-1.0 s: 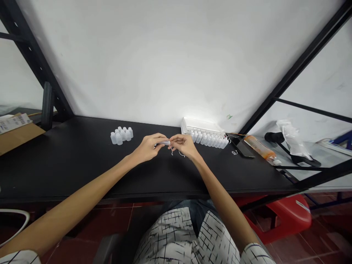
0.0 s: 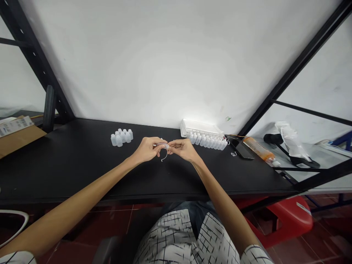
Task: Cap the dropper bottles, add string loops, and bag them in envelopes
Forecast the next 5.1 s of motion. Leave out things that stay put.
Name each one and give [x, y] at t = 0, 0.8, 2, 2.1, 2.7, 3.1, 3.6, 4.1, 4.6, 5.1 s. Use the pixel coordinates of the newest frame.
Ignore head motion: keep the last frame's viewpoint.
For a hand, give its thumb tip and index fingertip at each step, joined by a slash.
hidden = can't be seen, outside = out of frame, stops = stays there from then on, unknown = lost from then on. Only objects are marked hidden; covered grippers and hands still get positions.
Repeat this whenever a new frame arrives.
small translucent dropper bottle: [163, 146] [163, 145] [167, 147] [166, 146] [167, 142] [164, 145] [165, 144] [165, 145] [162, 138] [151, 133]
white string loop: [166, 155] [161, 154] hidden hidden hidden [170, 135] [170, 135] [169, 136] [169, 136] [158, 137]
left hand: [166, 145]/[168, 146] [166, 144]/[167, 144] [168, 146]/[172, 144] [169, 146]/[172, 145] [170, 139]/[169, 142] [167, 136]/[164, 145] [170, 140]/[165, 145] [169, 144]/[167, 146] [166, 136]/[168, 135] [155, 131]/[155, 130]
right hand: [166, 149]/[165, 148] [165, 147]/[163, 146] [169, 141]/[169, 142] [170, 141]/[170, 142] [169, 144]/[169, 144] [167, 147]/[167, 145] [168, 145]/[170, 144] [169, 145]/[171, 145] [174, 134]/[172, 135] [155, 147]/[153, 147]

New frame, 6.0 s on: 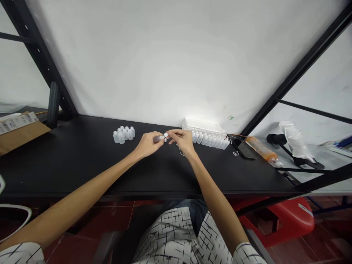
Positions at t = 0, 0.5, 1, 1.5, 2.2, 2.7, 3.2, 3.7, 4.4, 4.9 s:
left hand: [164, 140]/[166, 139] [163, 141]/[165, 141] [161, 143]/[162, 144] [163, 141]/[165, 143] [163, 142]/[165, 143] [164, 141]/[166, 142] [164, 139]/[165, 141] [165, 139]/[168, 132] [164, 140]/[166, 140] [166, 134]/[165, 137]
right hand: [168, 132]/[167, 133] [163, 138]/[163, 137] [164, 136]/[164, 140] [165, 133]/[167, 145] [163, 137]/[166, 143] [162, 138]/[164, 143] [162, 139]/[163, 139] [166, 135]/[166, 136] [167, 133]/[171, 144] [172, 128]/[173, 137]

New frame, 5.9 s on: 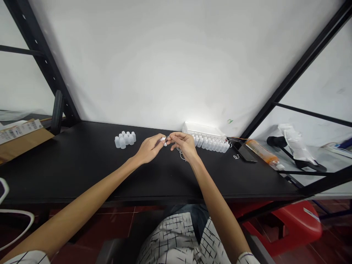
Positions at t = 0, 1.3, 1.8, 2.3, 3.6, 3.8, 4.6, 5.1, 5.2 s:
small translucent dropper bottle: [161, 142] [161, 143] [162, 144] hidden [226, 150] stops
white string loop: [168, 137] hidden hidden hidden hidden hidden [232, 148] stops
bunch of translucent dropper bottles: [125, 139] [125, 139] [125, 139] [125, 139] [125, 139] [125, 139] [127, 138] [143, 137] [147, 137]
left hand: [165, 141]/[166, 143] [166, 142]/[167, 145] [168, 143]/[169, 146] [163, 138]/[163, 141] [162, 141]/[161, 144] [154, 132]/[153, 135] [139, 137]/[135, 133] [149, 138]/[148, 136] [152, 138]/[152, 136]
right hand: [171, 135]/[170, 136] [167, 138]/[167, 139] [167, 140]/[167, 142] [215, 133]/[215, 135] [233, 143]/[233, 143] [230, 140]/[229, 141] [185, 139]/[183, 141] stops

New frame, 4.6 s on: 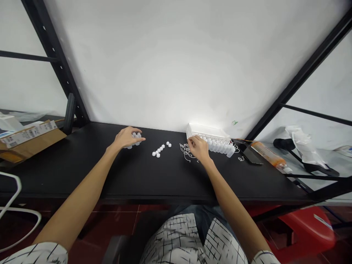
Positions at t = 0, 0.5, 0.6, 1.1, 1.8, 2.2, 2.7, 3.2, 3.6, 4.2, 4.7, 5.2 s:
bunch of translucent dropper bottles: [134, 139] [149, 138] [152, 137] [154, 137] [148, 141] stops
small translucent dropper bottle: hidden hidden hidden hidden [155, 131] [166, 140] [172, 148] [173, 146] [174, 147] [173, 149] [172, 152] [173, 149]
white string loop: hidden hidden hidden hidden hidden [188, 144] [183, 149] hidden hidden hidden hidden hidden
left hand: [145, 137]/[141, 133] [154, 139]/[153, 137] [157, 138]/[157, 137] [160, 138]/[158, 138] [160, 130]/[160, 128] [172, 141]/[170, 132] [178, 150]/[178, 148] [175, 146]/[178, 143] [174, 145]/[179, 141] [174, 144]/[179, 143] [173, 143]/[176, 145] [172, 144]/[178, 143]
right hand: [189, 140]/[187, 142] [191, 140]/[190, 143] [191, 140]/[189, 144] [191, 141]/[189, 144] [190, 144]/[188, 145] [187, 139]/[185, 140] [179, 146]/[179, 145] [180, 142]/[176, 146] [176, 151]/[175, 150] [175, 150]/[174, 150] [172, 155]/[172, 153] [174, 151]/[173, 149]

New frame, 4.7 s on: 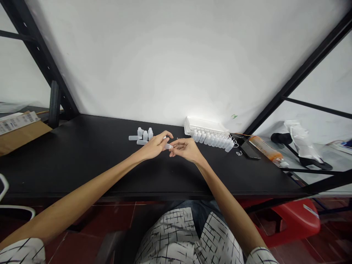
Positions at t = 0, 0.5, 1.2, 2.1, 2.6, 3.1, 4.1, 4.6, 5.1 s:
small translucent dropper bottle: [168, 147] [170, 144] [172, 140] [172, 142] [172, 140] [172, 143] [171, 140] [171, 142] [163, 130]
white string loop: hidden hidden hidden hidden [183, 142] [183, 145] [179, 151] [177, 139] [174, 128]
left hand: [170, 137]/[173, 139] [169, 138]/[175, 137] [174, 140]/[175, 143] [172, 143]/[177, 140] [172, 142]/[178, 138] [172, 145]/[178, 143] [172, 141]/[176, 139] [171, 142]/[177, 142] [165, 132]/[170, 127]
right hand: [169, 150]/[168, 148] [171, 146]/[170, 144] [175, 142]/[175, 137] [175, 141]/[176, 141] [176, 143]/[175, 140] [176, 145]/[177, 143] [175, 142]/[174, 138] [175, 144]/[176, 142] [179, 130]/[178, 130]

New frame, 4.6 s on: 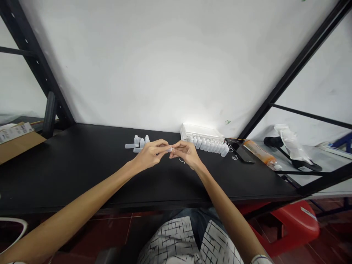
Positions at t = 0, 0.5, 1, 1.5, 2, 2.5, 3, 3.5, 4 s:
small translucent dropper bottle: [168, 150] [159, 138] [152, 134] [159, 142] [159, 143] [161, 146] stops
white string loop: [173, 146] [171, 135] [159, 132] [164, 141] hidden hidden hidden hidden hidden
white bottle cap: hidden hidden [164, 146] [168, 137] [164, 142] [166, 144] stops
left hand: [168, 150]/[174, 149] [162, 139]/[166, 134] [157, 136]/[156, 133] [164, 138]/[161, 146] [166, 145]/[169, 140] [166, 148]/[170, 140] [166, 148]/[169, 144] [167, 149]/[170, 148] [164, 147]/[170, 145]
right hand: [172, 151]/[173, 149] [176, 137]/[174, 137] [166, 145]/[163, 146] [170, 134]/[170, 136] [166, 139]/[166, 141] [165, 145]/[165, 143] [164, 141]/[167, 147] [167, 138]/[170, 148] [164, 143]/[166, 149]

